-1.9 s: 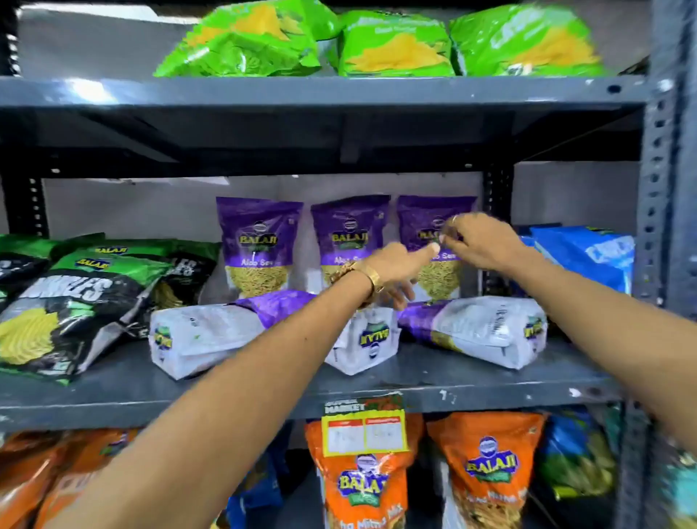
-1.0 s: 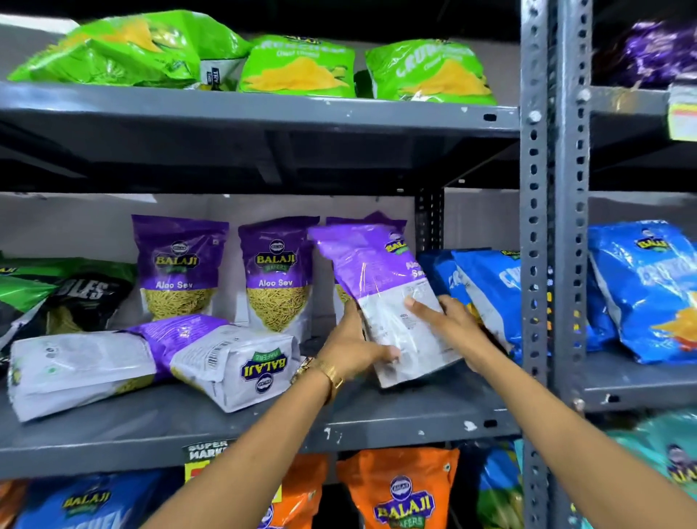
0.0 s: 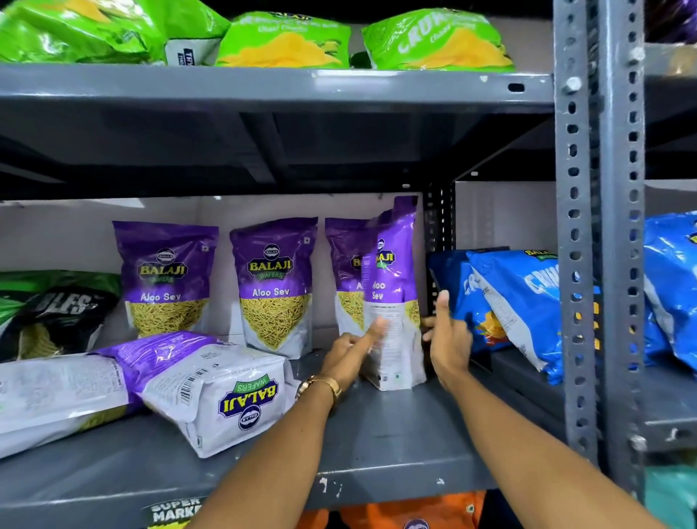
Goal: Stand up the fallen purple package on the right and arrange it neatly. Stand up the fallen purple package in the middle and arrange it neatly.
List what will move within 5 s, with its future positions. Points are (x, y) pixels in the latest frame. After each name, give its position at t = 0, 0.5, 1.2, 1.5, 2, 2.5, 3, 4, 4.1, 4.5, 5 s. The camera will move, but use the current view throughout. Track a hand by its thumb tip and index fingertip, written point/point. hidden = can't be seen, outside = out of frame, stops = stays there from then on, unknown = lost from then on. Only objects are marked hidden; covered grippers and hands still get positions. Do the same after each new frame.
purple Balaji Aloo Sev package: (392, 297) (393, 293) (399, 292) (421, 294) (439, 298) (447, 298) stops
purple Balaji Aloo Sev package: (204, 388) (204, 388) (204, 388) (204, 388) (204, 388) (199, 389) (194, 331) (260, 302) (258, 302) (273, 299) (271, 296)
left hand: (384, 318)/(371, 353) (394, 353)/(362, 342) (387, 356)/(363, 350) (406, 380)/(377, 367) (392, 383)/(367, 366) (192, 369)/(148, 414) (233, 356)/(222, 380) (240, 315)/(252, 342) (264, 342)/(265, 338) (259, 359)/(246, 335) (245, 351)/(238, 340)
right hand: (447, 290)/(415, 323) (424, 306)/(419, 314) (413, 333)/(420, 344) (439, 358)/(450, 364) (472, 354)/(506, 318) (229, 338)/(271, 335) (246, 309)/(252, 333) (292, 311)/(299, 347) (297, 305)/(289, 343) (298, 315)/(306, 323) (288, 333)/(304, 338)

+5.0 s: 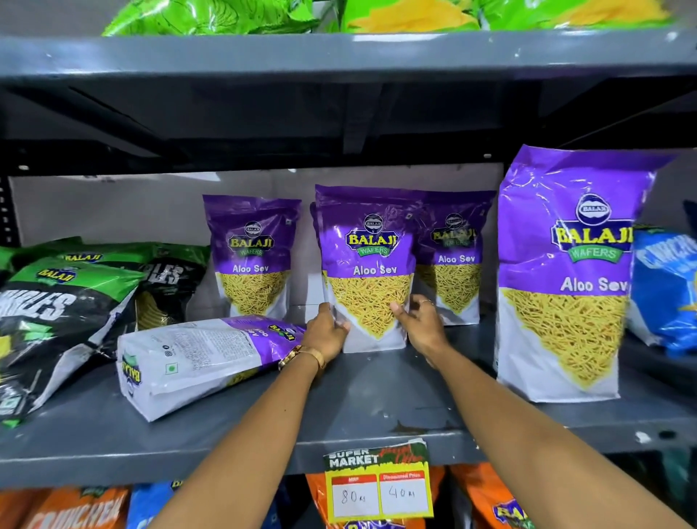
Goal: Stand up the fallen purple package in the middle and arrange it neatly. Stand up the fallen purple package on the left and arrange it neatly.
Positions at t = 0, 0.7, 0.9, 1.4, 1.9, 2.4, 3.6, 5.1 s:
purple Balaji Aloo Sev package: (367, 268) (381, 275) (382, 276) (382, 274) (379, 282) stops
purple Balaji Aloo Sev package: (205, 362) (205, 362) (205, 362) (205, 362) (205, 362) (192, 359) (231, 277) (237, 273)
left hand: (347, 320)/(334, 310) (364, 347)/(343, 337) (363, 356)/(339, 334) (371, 363)/(333, 356) (192, 291)/(193, 298) (188, 320)/(186, 347) (211, 312)/(190, 311) (217, 313)/(202, 328)
right hand: (387, 304)/(397, 309) (411, 352)/(426, 325) (419, 361)/(434, 328) (419, 359)/(432, 331) (180, 348)/(223, 353) (159, 337)/(206, 385) (260, 268)/(272, 289) (239, 313)/(255, 306)

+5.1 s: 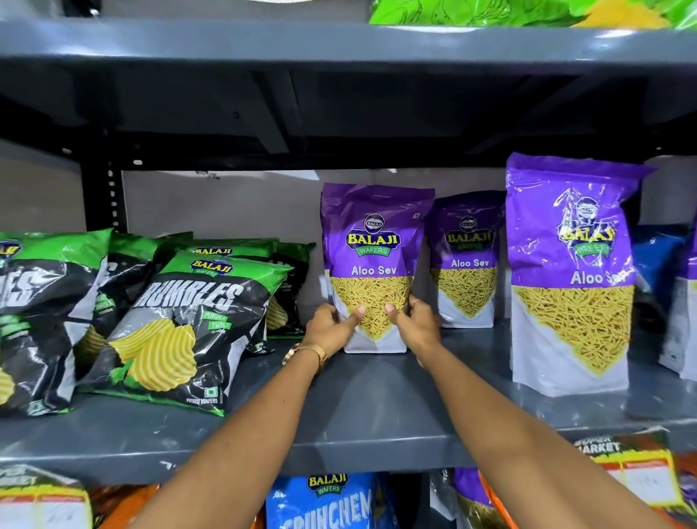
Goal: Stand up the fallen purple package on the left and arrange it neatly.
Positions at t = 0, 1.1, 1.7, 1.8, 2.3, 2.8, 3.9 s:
purple Balaji Aloo Sev package: (684, 305) (684, 305) (684, 305) (684, 305) (684, 305) (684, 305) (679, 261)
purple Balaji Aloo Sev package: (372, 268) (383, 277) (383, 277) (390, 277) stops
left hand: (372, 307)/(347, 323) (384, 367)/(340, 347) (383, 371)/(343, 347) (390, 381)/(354, 351) (389, 354)/(337, 308) (578, 337)/(515, 322) outside/(677, 335)
right hand: (383, 308)/(389, 302) (407, 352)/(418, 308) (408, 352)/(418, 309) (416, 351)/(425, 312) (472, 339)/(487, 298) (585, 342)/(592, 306) outside

